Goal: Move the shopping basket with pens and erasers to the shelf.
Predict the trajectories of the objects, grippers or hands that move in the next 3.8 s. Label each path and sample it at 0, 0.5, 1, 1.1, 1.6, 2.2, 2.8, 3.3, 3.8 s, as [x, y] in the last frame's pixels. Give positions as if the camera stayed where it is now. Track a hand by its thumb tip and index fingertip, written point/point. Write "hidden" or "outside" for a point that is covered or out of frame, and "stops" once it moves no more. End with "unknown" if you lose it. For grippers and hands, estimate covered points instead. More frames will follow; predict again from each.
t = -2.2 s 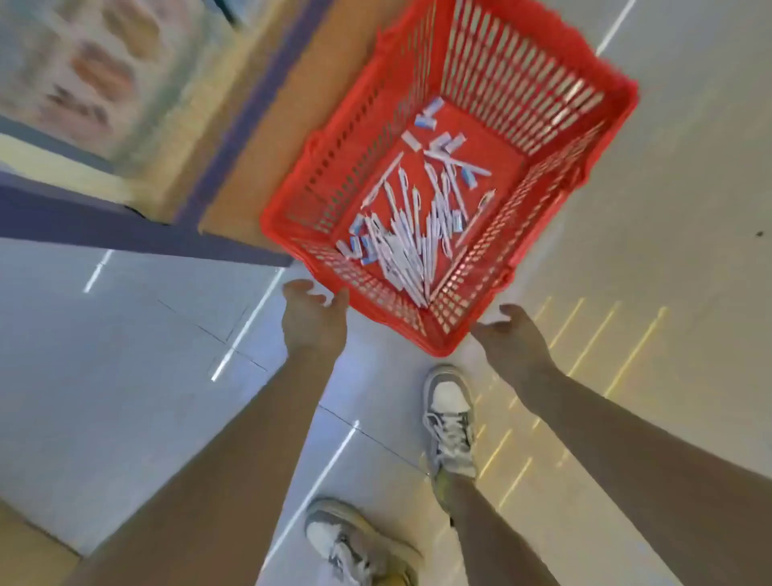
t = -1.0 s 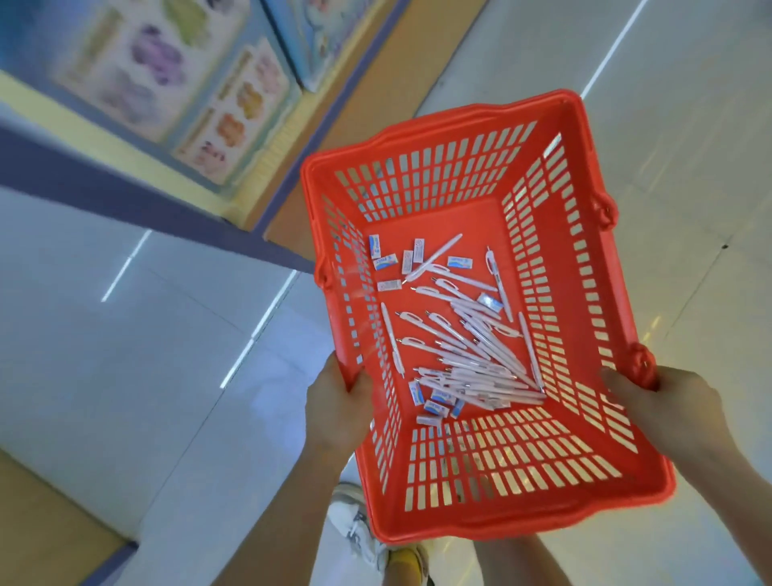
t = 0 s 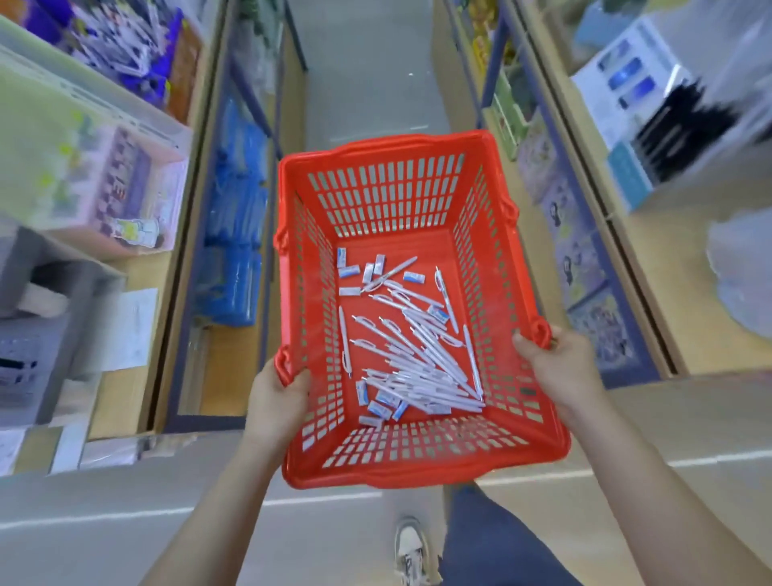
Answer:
red shopping basket: [413, 314] [391, 127] outside outside outside outside outside outside outside
left hand: [307, 373]/[313, 362] [310, 125]/[314, 132] outside outside outside outside outside outside outside
right hand: [510, 335]/[510, 337] [473, 145]/[466, 114] outside outside outside outside outside outside outside

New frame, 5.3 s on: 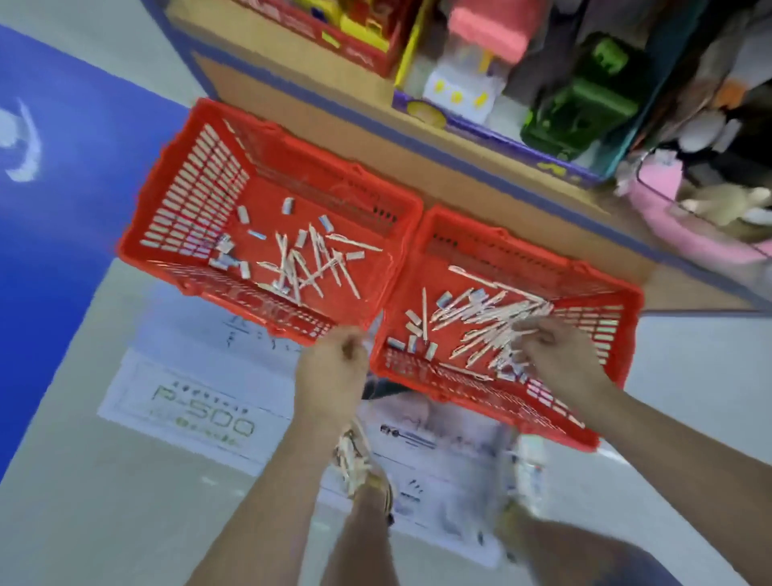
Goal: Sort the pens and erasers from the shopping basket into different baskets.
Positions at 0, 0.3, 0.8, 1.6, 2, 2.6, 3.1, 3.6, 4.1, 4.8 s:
pair of white pens: hidden hidden hidden [480, 277] [330, 233] [286, 244] hidden hidden hidden hidden
pair of white pens: hidden hidden hidden [521, 315] [437, 264] [317, 243] hidden hidden hidden hidden
pair of white pens: hidden hidden hidden hidden hidden hidden hidden hidden [495, 331] [532, 314]
left hand: [353, 349]/[369, 341] [418, 296]/[428, 294] [444, 309]/[444, 302] [451, 287]/[441, 295] [318, 251]/[311, 270] [268, 253]/[266, 244] [380, 244]/[388, 251] [455, 319]/[462, 318] [455, 312]/[458, 307] [473, 304]/[465, 299]
right hand: [516, 344]/[509, 333] [487, 323]/[487, 320] [514, 321]/[538, 319] [523, 315]/[522, 317] [440, 277]/[433, 267] [325, 250]/[332, 236] [447, 261]/[440, 261] [515, 335]/[532, 322] [510, 325]/[514, 337] [535, 313]/[525, 322]

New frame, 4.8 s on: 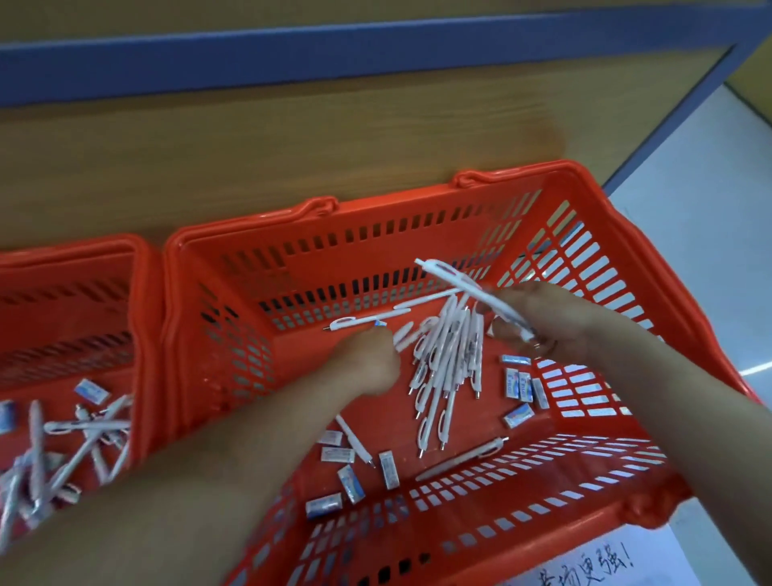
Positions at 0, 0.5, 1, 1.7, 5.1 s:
pair of white pens: [404, 336] [244, 415] [21, 527] hidden hidden
pair of white pens: [476, 296] [302, 347] [36, 425] hidden hidden

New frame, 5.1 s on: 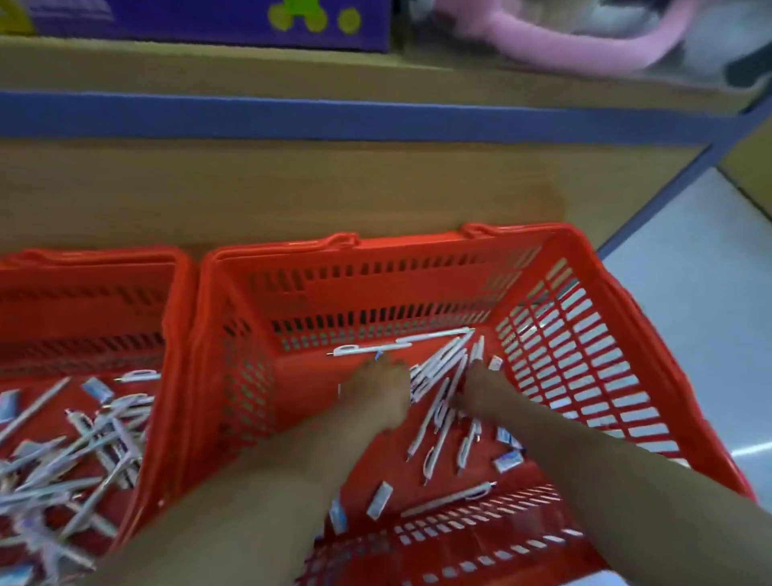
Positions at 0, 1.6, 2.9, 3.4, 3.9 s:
left hand: [402, 389]/[397, 376] outside [372, 447]/[375, 439] [373, 430]/[382, 411] [380, 392]/[391, 371]
right hand: [452, 391]/[464, 378] [79, 394]/[73, 417] [431, 383]/[418, 351] [469, 391]/[468, 375] [473, 405]/[464, 392]

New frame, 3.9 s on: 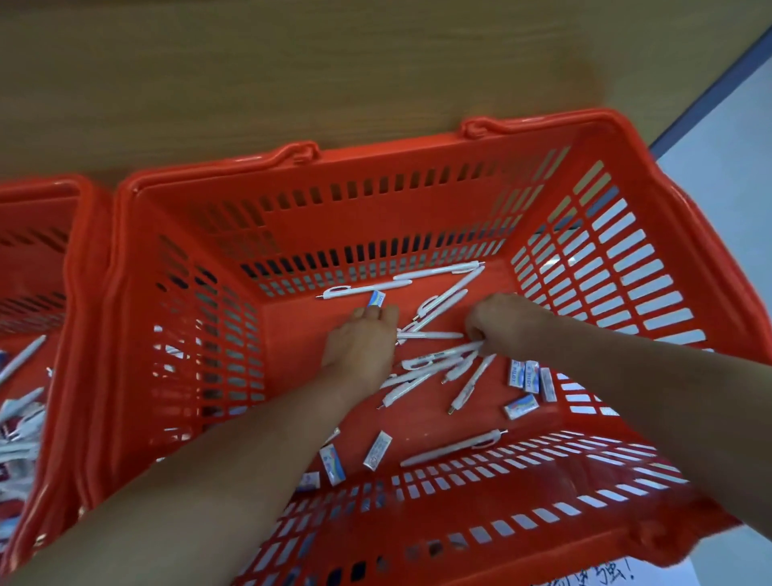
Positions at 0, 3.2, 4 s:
pair of white pens: hidden [382, 285] [404, 369]
left hand: [375, 338]/[387, 315] [346, 292]/[361, 282] [399, 370]/[391, 364]
right hand: [481, 348]/[472, 334] [455, 288]/[440, 281] [453, 287]/[444, 273]

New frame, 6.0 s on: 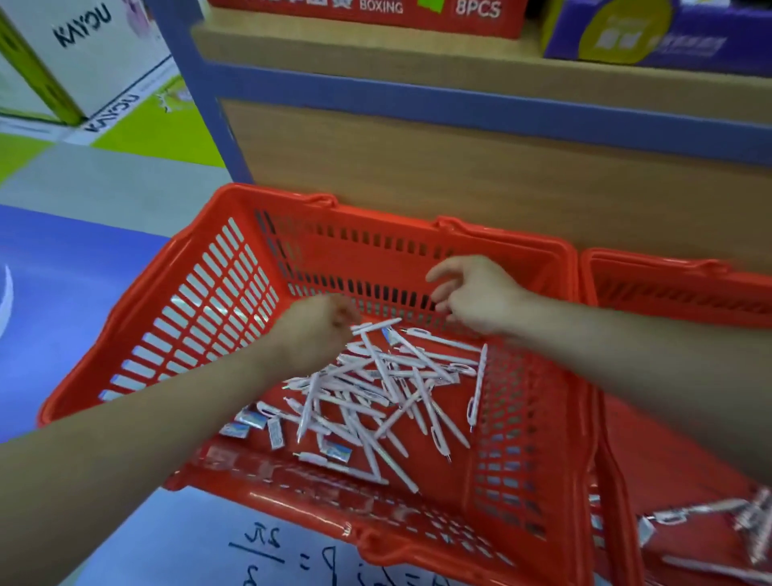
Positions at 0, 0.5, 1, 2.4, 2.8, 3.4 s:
pair of white pens: hidden [719, 551] [719, 551] [674, 400] [530, 379] [313, 348]
pair of white pens: [757, 522] [757, 522] [757, 522] [771, 420] [603, 383] [378, 333]
right hand: [452, 297]/[423, 284] outside outside/[760, 478] [767, 437]/[755, 429] unknown

